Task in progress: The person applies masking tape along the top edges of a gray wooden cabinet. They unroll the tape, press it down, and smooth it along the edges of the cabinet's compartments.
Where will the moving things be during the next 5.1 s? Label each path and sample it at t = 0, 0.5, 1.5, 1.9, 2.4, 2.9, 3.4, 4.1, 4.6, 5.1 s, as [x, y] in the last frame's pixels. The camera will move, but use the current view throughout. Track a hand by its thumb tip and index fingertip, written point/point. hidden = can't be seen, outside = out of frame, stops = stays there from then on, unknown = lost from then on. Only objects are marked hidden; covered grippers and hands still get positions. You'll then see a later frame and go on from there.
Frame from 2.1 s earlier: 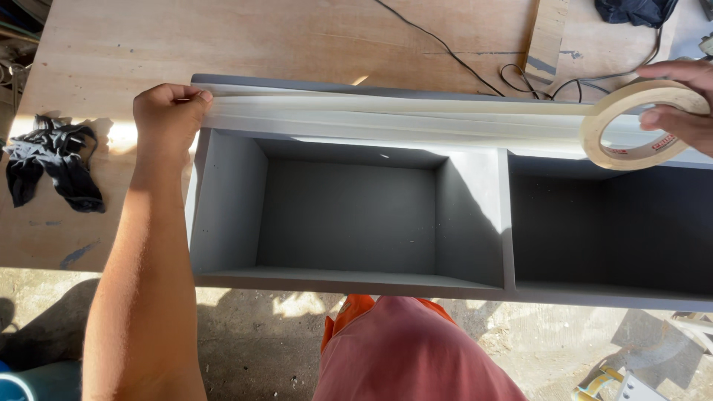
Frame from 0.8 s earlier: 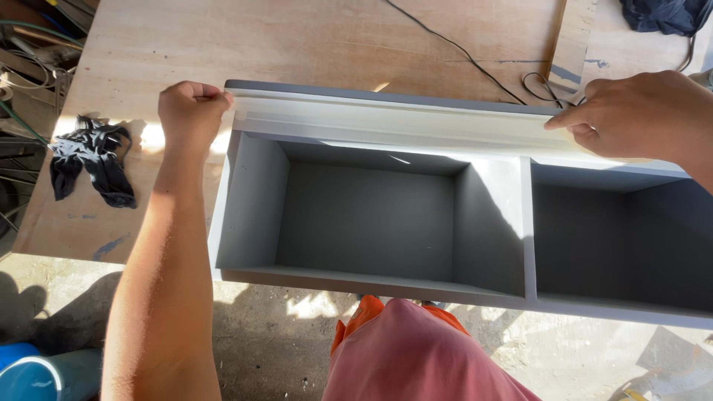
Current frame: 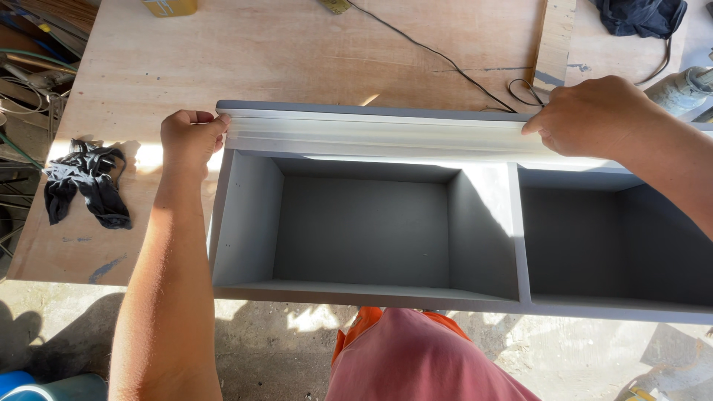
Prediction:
left hand: [227, 116]/[213, 121] [229, 120]/[211, 124] [387, 167]/[379, 141] [432, 183]/[423, 142] [324, 162]/[317, 129] [370, 139]/[367, 141] [516, 130]/[509, 123] [530, 140]/[537, 142] [530, 142]/[535, 141] [528, 141]/[529, 143]
right hand: [559, 119]/[525, 134] [564, 132]/[535, 146] [559, 138]/[521, 137] [563, 139]/[520, 136] [564, 135]/[524, 139] [542, 128]/[544, 133] [550, 126]/[564, 117] [542, 163]/[554, 145] [544, 159]/[554, 157] [552, 166]/[548, 159]

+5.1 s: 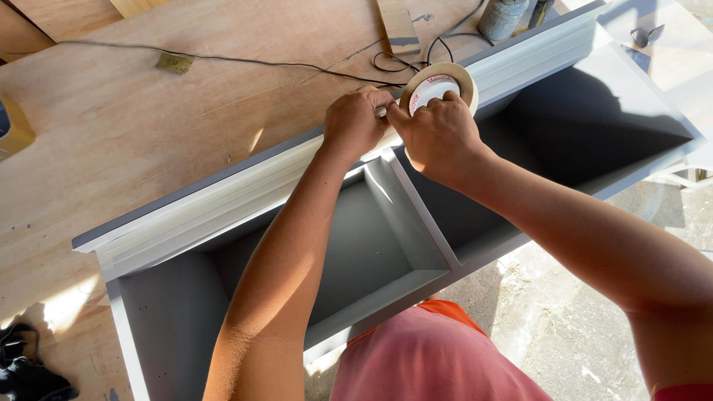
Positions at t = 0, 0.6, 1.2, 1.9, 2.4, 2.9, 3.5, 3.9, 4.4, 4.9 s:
roll of beige masking tape: [439, 96] [457, 109] [464, 105] [527, 101] [565, 123] [517, 138] [461, 156] [446, 168] [447, 178] [431, 211]
left hand: [391, 116]/[391, 119] [387, 119]/[393, 122] [385, 114]/[394, 122] [390, 116]/[398, 113] [406, 107]/[395, 88] [418, 163]/[400, 122] [274, 220]/[250, 188] [161, 256]/[138, 234] [95, 291]/[100, 280] [125, 331]/[90, 316]
right hand: [414, 133]/[407, 129] [410, 112]/[402, 112] [411, 108]/[400, 110] [480, 89]/[461, 91] [494, 104]/[488, 111] [469, 131]/[468, 135] [459, 151]/[459, 160] [441, 164]/[444, 174] [452, 176]/[445, 182] [431, 208]/[426, 207]

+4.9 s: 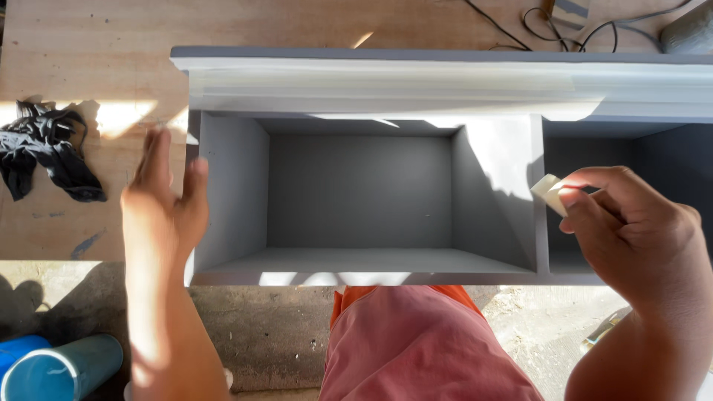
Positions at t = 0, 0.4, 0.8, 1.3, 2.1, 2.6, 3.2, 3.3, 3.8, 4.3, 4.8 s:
roll of beige masking tape: [568, 203] [564, 217] [574, 236] [620, 279] [581, 375] [456, 394] [226, 245] [232, 214] [211, 182] [213, 184] [215, 190]
left hand: [196, 164]/[167, 131] [183, 84]/[181, 74] [166, 97]/[120, 93] [150, 247]/[202, 232] [359, 323]/[348, 302] [205, 212]/[196, 189] [156, 142]/[190, 95] [167, 154]/[189, 109] [169, 134]/[194, 98] [187, 110]/[197, 69] [166, 103]/[176, 67]
right hand: [570, 199]/[565, 195] [573, 208]/[567, 209] [579, 230]/[575, 231] [620, 277]/[620, 268] [580, 376]/[578, 362] [448, 398]/[448, 373] [216, 260]/[222, 241] [227, 225]/[235, 209] [207, 196]/[204, 183] [210, 194]/[209, 178] [211, 194]/[213, 179]

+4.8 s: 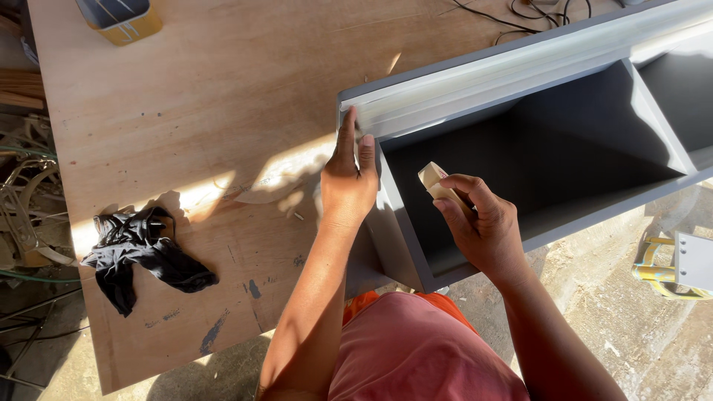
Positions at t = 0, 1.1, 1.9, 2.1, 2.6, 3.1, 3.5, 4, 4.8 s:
roll of beige masking tape: [448, 194] [446, 197] [468, 244] [467, 290] [443, 387] outside [325, 386] [195, 361] [199, 341]
left hand: [369, 139]/[353, 111] [372, 160]/[358, 129] [360, 264]/[357, 248] [372, 287]/[370, 266] [412, 377]/[422, 344] outside/[389, 386] [315, 388]/[324, 359] [189, 350]/[216, 310] [202, 335]/[222, 302]
right hand: [443, 199]/[444, 185] [440, 198]/[437, 184] [511, 247]/[507, 219] [515, 292]/[512, 240] [471, 396]/[444, 357] outside [313, 396]/[300, 364] [173, 387]/[171, 336] [174, 348]/[178, 316]

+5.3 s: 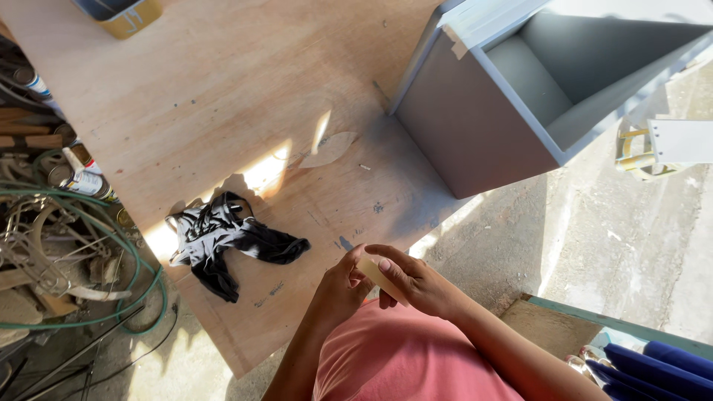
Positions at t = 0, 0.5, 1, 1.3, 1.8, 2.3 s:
roll of beige masking tape: [380, 276] [420, 271] [397, 278] [391, 283] [387, 286] [384, 285]
left hand: [370, 277]/[364, 244] [390, 274]/[386, 254] [377, 283]/[373, 264] [368, 288]/[363, 268] [366, 291]/[361, 271] [364, 288]/[356, 271]
right hand: [383, 260]/[364, 251] [421, 268]/[410, 246] [396, 279]/[386, 258] [381, 286]/[377, 263] [375, 296]/[368, 273] [376, 292]/[369, 272]

